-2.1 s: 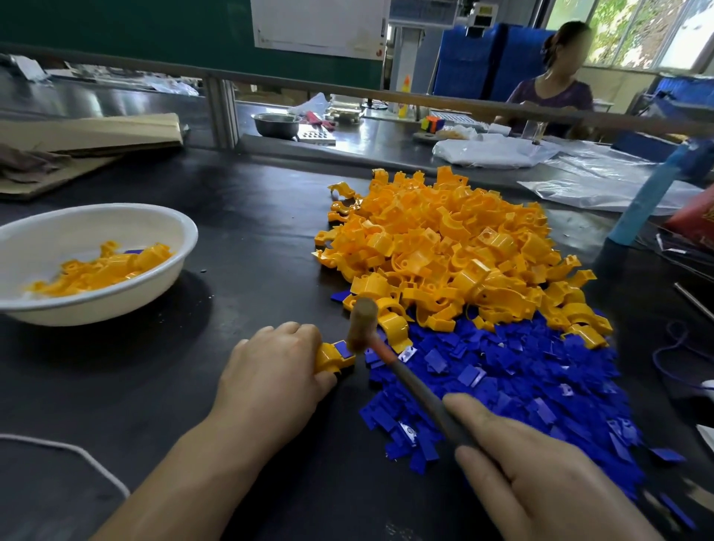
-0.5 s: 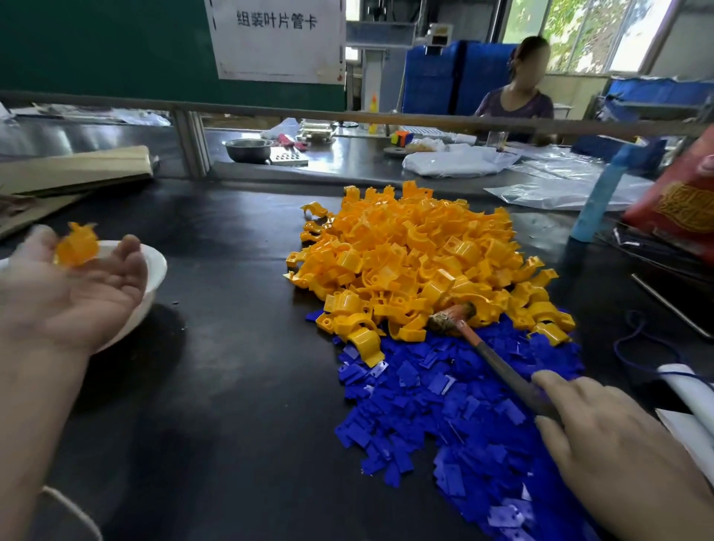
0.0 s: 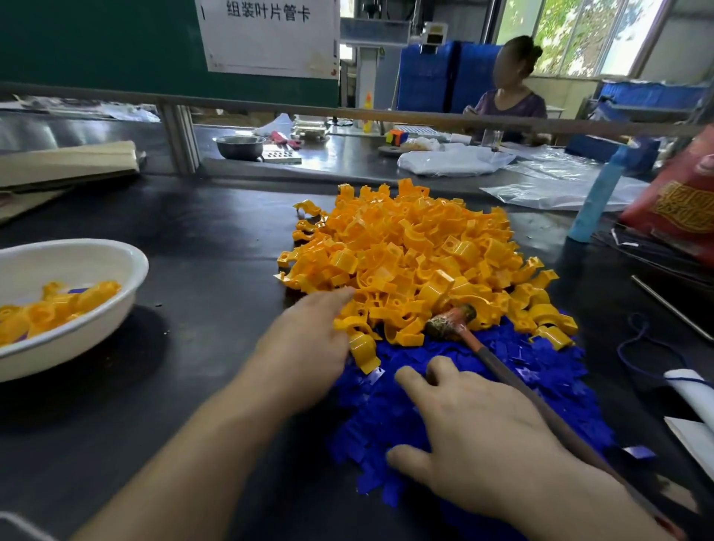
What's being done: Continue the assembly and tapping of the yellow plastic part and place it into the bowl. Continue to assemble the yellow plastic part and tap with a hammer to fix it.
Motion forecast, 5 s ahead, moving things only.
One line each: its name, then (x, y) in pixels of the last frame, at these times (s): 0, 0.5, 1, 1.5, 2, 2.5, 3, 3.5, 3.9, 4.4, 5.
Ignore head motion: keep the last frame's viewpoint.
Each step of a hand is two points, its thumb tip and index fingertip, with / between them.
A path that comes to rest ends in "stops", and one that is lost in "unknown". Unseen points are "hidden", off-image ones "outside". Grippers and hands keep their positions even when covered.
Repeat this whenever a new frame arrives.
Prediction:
yellow plastic clamp: (353, 323) (349, 332) (345, 341) (390, 322) (409, 347) (420, 373) (422, 385) (430, 389) (427, 391) (420, 394) (296, 403)
blue plastic label: hidden hidden hidden hidden (427, 334) (411, 350) (418, 353) (420, 360) (421, 357) (419, 360) (311, 379)
left hand: (340, 326)/(352, 276) (359, 349)/(364, 300) (367, 367)/(344, 311) (373, 354)/(385, 300) (393, 352)/(402, 307) (418, 367)/(411, 344) (416, 351)/(421, 350) (410, 354)/(425, 352) (413, 358)/(422, 353) (413, 348)/(420, 351) (311, 347)/(300, 359)
right hand: (378, 446)/(385, 362) (409, 385)/(403, 385) (413, 368)/(403, 346) (427, 349)/(412, 331) (446, 344)/(428, 333) (418, 359)/(413, 352) (427, 363)/(414, 341) (428, 365)/(416, 343) (434, 360)/(416, 338) (431, 365)/(416, 342) (518, 423)/(522, 375)

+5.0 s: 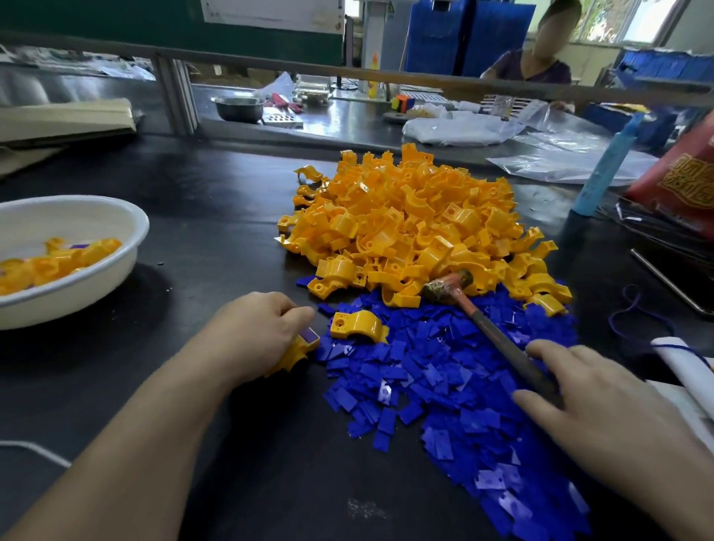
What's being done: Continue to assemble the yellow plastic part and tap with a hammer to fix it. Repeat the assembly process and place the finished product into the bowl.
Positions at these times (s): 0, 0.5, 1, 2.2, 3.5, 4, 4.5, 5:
small hammer: (508, 350) (496, 308) (355, 381) (474, 310) (454, 290) stops
yellow plastic clamp: (295, 351) (292, 337) (287, 339) (147, 206) hidden hidden hidden hidden
yellow plastic clamp: (358, 326) (358, 326) (358, 326) (358, 326) (356, 297) (364, 334) (391, 362) (399, 365)
blue plastic label: hidden hidden hidden hidden hidden (436, 321) (409, 327) (416, 331)
left hand: (309, 305)/(299, 317) (309, 338)/(286, 314) (309, 339)/(286, 321) (113, 183)/(172, 212) (365, 293)/(356, 272) (373, 303)/(366, 295) (419, 349)/(390, 323) (412, 332)/(417, 328)
right hand: (505, 379)/(513, 336) (504, 355)/(485, 327) (377, 393)/(362, 333) (471, 337)/(481, 313) (413, 335)/(406, 337) (440, 315)/(421, 314) (416, 338)/(409, 323) (418, 331)/(408, 316)

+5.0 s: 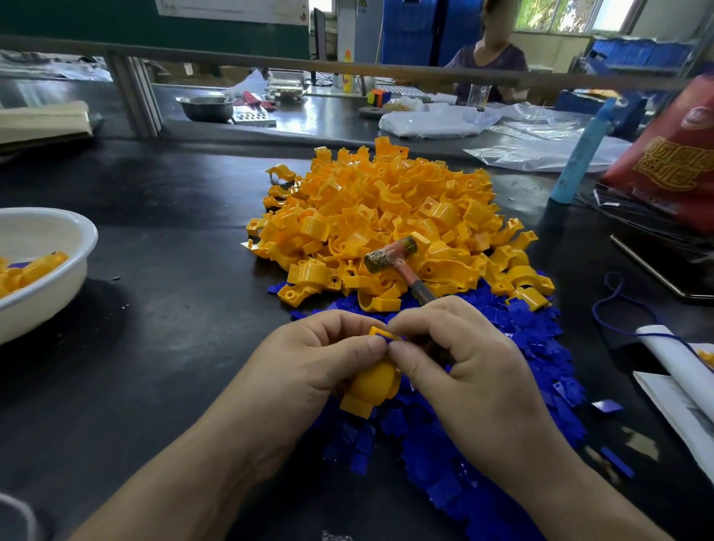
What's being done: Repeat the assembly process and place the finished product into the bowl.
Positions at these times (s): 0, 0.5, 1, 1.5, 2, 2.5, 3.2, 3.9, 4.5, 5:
small hammer: (423, 293) (423, 293) (423, 293) (449, 324) (445, 298) (336, 369) (263, 374) (284, 347) (483, 287) (455, 279)
yellow plastic clamp: (371, 380) (373, 383) (369, 380) (249, 365) (254, 359) (252, 348) (250, 346) (248, 347) (69, 235) hidden
blue plastic label: (388, 341) (386, 343) (386, 343) (272, 339) (264, 342) (260, 339) (259, 340) (258, 341) hidden hidden
left hand: (383, 344)/(392, 336) (379, 340)/(389, 340) (376, 345)/(387, 341) (268, 316)/(274, 326) (258, 312)/(262, 337) (271, 358)/(239, 342) (265, 357)/(237, 344) (265, 357)/(234, 342) (47, 228)/(79, 228) (248, 249)/(234, 231)
right hand: (390, 342)/(379, 326) (395, 342)/(375, 331) (393, 341)/(373, 333) (450, 338)/(466, 298) (458, 323)/(447, 326) (375, 390)/(358, 335) (329, 398)/(308, 320) (351, 365)/(324, 339) (483, 311)/(488, 293) (373, 374)/(396, 296)

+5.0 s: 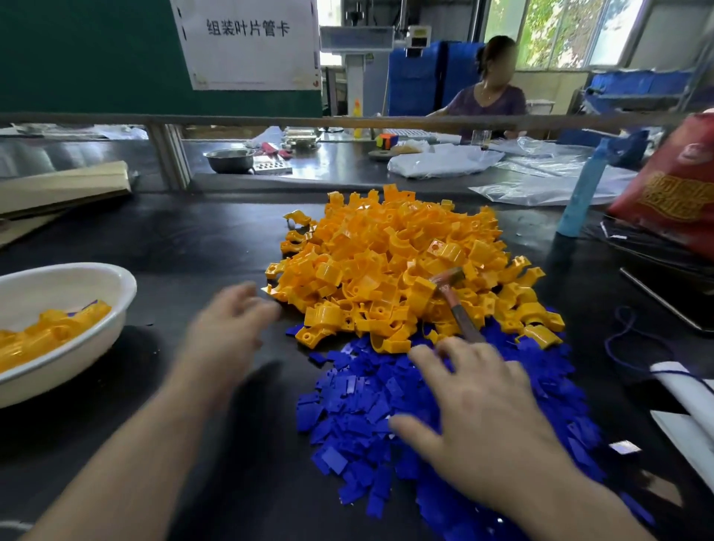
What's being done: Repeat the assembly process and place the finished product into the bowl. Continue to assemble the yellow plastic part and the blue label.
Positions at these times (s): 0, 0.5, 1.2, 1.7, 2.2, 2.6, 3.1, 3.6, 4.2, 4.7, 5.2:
small hammer: (469, 326) (469, 326) (469, 326) (469, 326) (469, 326) (469, 326) (469, 326) (469, 326) (485, 360) (450, 348) (293, 436)
yellow plastic clamp: (312, 335) (328, 345) (342, 325) (372, 381) (387, 398) (382, 407) (384, 411) (382, 410) (272, 404) (271, 389) (267, 392)
blue plastic label: hidden hidden hidden hidden (392, 368) (395, 371) (391, 374) (390, 373) (284, 387) (277, 383) (274, 385)
left hand: (269, 296)/(257, 279) (330, 339)/(327, 329) (319, 328)/(338, 328) (368, 365)/(370, 349) (398, 381)/(384, 358) (398, 376)/(392, 365) (383, 372)/(395, 368) (382, 367)/(395, 368) (277, 361)/(275, 373) (287, 389)/(263, 369) (281, 390)/(259, 368)
right hand: (386, 416)/(406, 338) (391, 403)/(380, 393) (401, 373)/(389, 368) (408, 362)/(407, 331) (400, 372)/(393, 366) (392, 381)/(395, 359) (400, 380)/(386, 358) (402, 382)/(387, 360) (487, 372)/(494, 338) (462, 379)/(457, 346) (357, 464)/(333, 394)

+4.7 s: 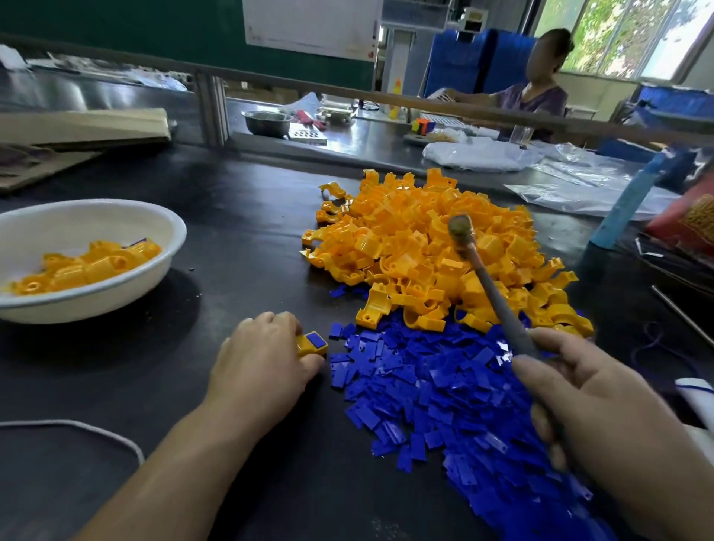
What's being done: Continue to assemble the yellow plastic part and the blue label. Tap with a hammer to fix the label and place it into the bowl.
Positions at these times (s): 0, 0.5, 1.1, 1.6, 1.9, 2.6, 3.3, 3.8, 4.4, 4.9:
small hammer: (511, 326) (373, 374) (363, 371) (502, 316) (531, 327) (544, 336) stops
yellow plastic clamp: (309, 345) (304, 347) (304, 348) (316, 350) (242, 258) hidden hidden hidden hidden hidden
yellow plastic clamp: (375, 306) (375, 306) (375, 306) (375, 306) (375, 306) (374, 308) (386, 309) (379, 311) (367, 315) (413, 359)
left hand: (325, 347)/(302, 325) (320, 347)/(299, 324) (321, 346)/(298, 325) (328, 342)/(320, 306) (225, 226)/(247, 256) (372, 316)/(383, 279) (392, 290)/(396, 279) unknown
right hand: (509, 359)/(510, 327) (408, 417)/(398, 350) (403, 389)/(388, 347) (506, 348)/(504, 314) (525, 352)/(539, 314) (454, 372)/(475, 327) (429, 354)/(428, 352) (445, 350)/(440, 344) (453, 348)/(443, 334) (444, 336)/(435, 336)

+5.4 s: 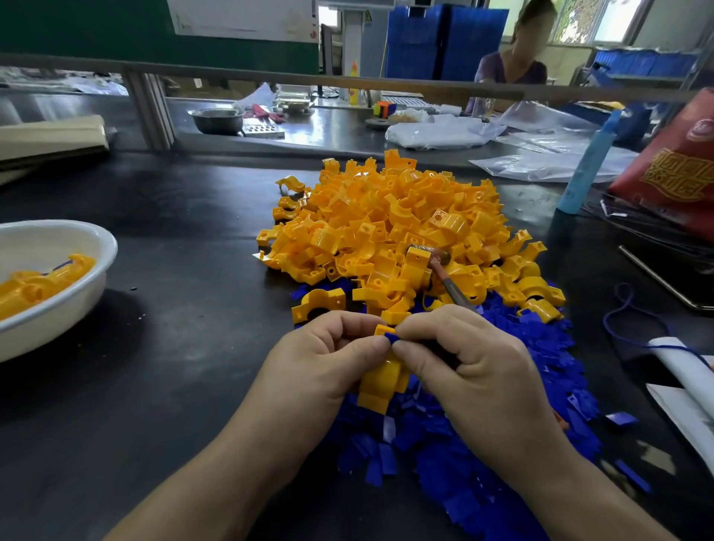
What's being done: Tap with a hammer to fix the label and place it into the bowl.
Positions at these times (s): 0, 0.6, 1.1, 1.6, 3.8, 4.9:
small hammer: (460, 298) (460, 298) (460, 298) (476, 327) (392, 339) (447, 319)
yellow plastic clamp: (383, 376) (381, 381) (358, 360) (263, 363) (259, 362) hidden
blue plastic label: (392, 337) (388, 343) (371, 328) (275, 347) (270, 355) hidden
left hand: (383, 345)/(388, 327) (380, 344)/(392, 332) (355, 323)/(364, 320) (268, 322)/(273, 334) (276, 360)/(255, 335) (230, 250)/(237, 230)
right hand: (396, 344)/(386, 335) (397, 345)/(385, 334) (406, 337)/(397, 312) (470, 335)/(474, 306) (398, 373)/(371, 340) (376, 412)/(402, 317)

